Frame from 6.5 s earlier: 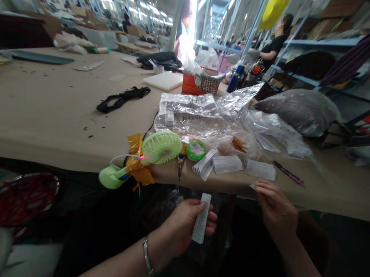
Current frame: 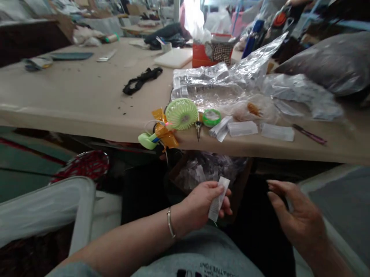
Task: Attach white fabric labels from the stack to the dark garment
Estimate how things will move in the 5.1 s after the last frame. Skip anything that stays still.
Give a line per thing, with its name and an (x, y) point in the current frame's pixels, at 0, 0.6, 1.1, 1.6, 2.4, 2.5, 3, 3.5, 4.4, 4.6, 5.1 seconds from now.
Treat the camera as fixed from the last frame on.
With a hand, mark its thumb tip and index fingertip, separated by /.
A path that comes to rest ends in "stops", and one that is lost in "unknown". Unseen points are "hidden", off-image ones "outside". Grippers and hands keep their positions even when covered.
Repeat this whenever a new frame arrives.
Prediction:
white fabric label: (219, 199) (207, 193) (205, 187) (201, 183) (193, 165) (194, 160) (196, 150) (196, 147) (196, 145) (197, 152) hidden
left hand: (226, 184)/(229, 192) (216, 178)/(218, 187) (211, 170)/(214, 181) (208, 168)/(210, 181) (197, 156)/(200, 166) (197, 155)/(200, 165) (194, 150)/(197, 154) (193, 147)/(197, 152) (194, 143)/(197, 151) (193, 149)/(197, 157) (198, 159)/(202, 162)
right hand: (273, 193)/(271, 182) (216, 183)/(210, 172) (212, 177)/(211, 169) (206, 175)/(203, 167) (198, 158)/(199, 159) (197, 156)/(198, 159) (196, 150)/(199, 154) (197, 146)/(199, 150) (197, 144)/(198, 146) (203, 151)/(202, 152) (221, 141)/(218, 139)

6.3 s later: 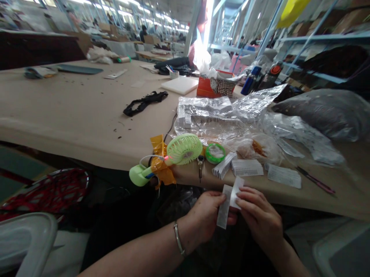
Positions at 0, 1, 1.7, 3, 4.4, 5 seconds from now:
white fabric label: (224, 206) (221, 215) (222, 215) (220, 237) (216, 247) (202, 221)
left hand: (230, 196)/(233, 200) (225, 202)/(228, 209) (235, 207)/(230, 211) (235, 224)/(232, 234) (230, 235)/(229, 245) (212, 209)/(212, 224)
right hand: (241, 204)/(236, 204) (266, 192)/(268, 179) (225, 227)/(215, 227) (228, 220)/(228, 214) (227, 236)/(217, 224) (209, 206)/(209, 209)

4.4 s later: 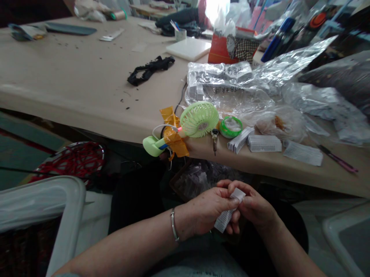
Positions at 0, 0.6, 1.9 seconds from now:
white fabric label: (230, 210) (216, 189) (213, 162)
left hand: (246, 201)/(242, 209) (228, 179)/(226, 191) (210, 158)/(213, 165)
right hand: (242, 202)/(231, 192) (223, 176)/(222, 179) (216, 160)/(216, 163)

